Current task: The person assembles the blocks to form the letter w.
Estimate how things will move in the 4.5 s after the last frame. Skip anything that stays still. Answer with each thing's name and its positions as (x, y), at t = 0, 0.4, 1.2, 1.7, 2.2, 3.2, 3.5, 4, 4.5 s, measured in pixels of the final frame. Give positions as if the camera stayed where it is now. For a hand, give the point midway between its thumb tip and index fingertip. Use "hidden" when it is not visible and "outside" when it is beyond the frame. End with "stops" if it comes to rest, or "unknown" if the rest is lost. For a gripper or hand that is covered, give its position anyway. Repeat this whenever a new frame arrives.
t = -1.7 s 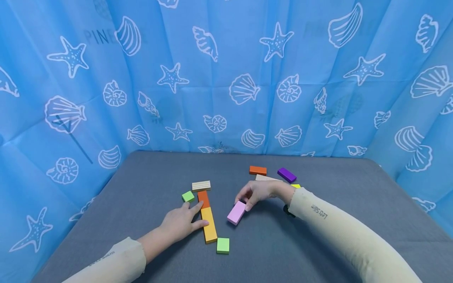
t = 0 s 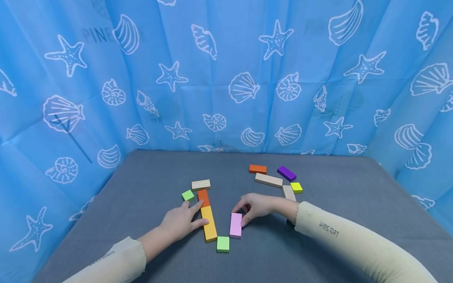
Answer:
right hand: (240, 219) (240, 220) (241, 220) (241, 219) (239, 221) (241, 222) (241, 221) (233, 229) (230, 235)

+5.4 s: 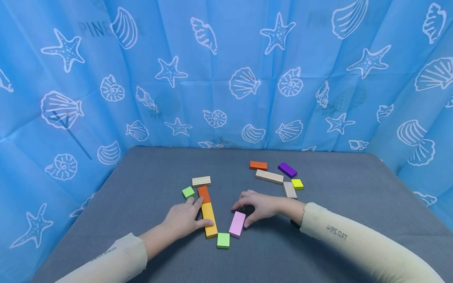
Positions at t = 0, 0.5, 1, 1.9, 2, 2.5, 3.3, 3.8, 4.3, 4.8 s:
purple rectangular block: (287, 170) (287, 170) (287, 170) (287, 170) (287, 170) (287, 170) (287, 166) (274, 179) (264, 191) (252, 201)
right hand: (241, 219) (240, 220) (240, 220) (275, 179) (281, 175) (294, 172) (294, 169) (281, 181) (269, 191) (258, 200)

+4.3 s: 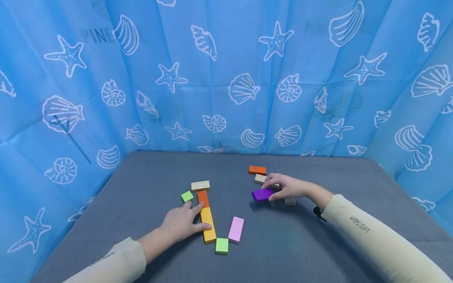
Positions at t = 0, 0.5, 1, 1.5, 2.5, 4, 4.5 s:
purple rectangular block: (263, 195) (251, 205) (247, 204) (243, 204) (241, 207) stops
left hand: (212, 217) (212, 217) (212, 217) (212, 217) (212, 217) (213, 216) (226, 220)
right hand: (268, 196) (257, 204) (254, 200) (248, 198) (247, 203) (255, 195) (278, 184)

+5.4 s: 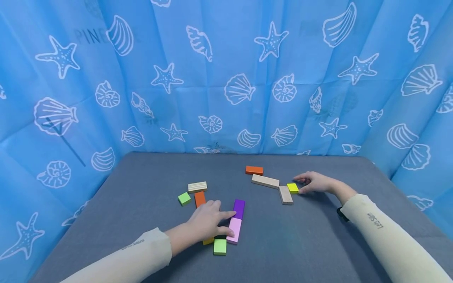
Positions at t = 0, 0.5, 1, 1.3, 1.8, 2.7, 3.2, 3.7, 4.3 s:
small yellow square block: (293, 188) (292, 186) (293, 182) (289, 177) (269, 184) (249, 195) stops
right hand: (299, 186) (298, 187) (299, 183) (296, 179) (276, 186) (255, 197) stops

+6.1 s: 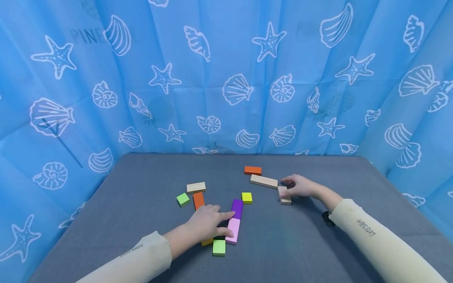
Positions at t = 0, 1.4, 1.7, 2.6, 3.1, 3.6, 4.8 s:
short plain wooden block: (285, 195) (268, 209) (264, 210) stops
right hand: (284, 188) (274, 208) (269, 211) (264, 209) (266, 206) (268, 173) (270, 170)

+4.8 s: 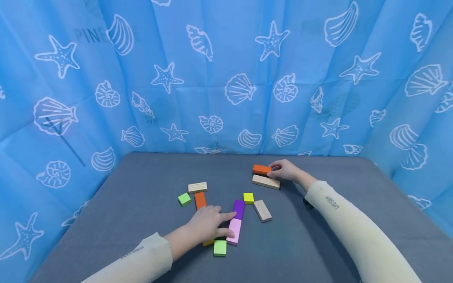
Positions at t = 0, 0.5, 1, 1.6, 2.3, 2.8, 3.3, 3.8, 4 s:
orange rectangular block: (262, 170) (275, 178) (282, 192) (291, 212) (289, 226) (288, 228) (281, 232) stops
right hand: (273, 171) (285, 180) (293, 195) (301, 216) (298, 229) (293, 226) (286, 229) stops

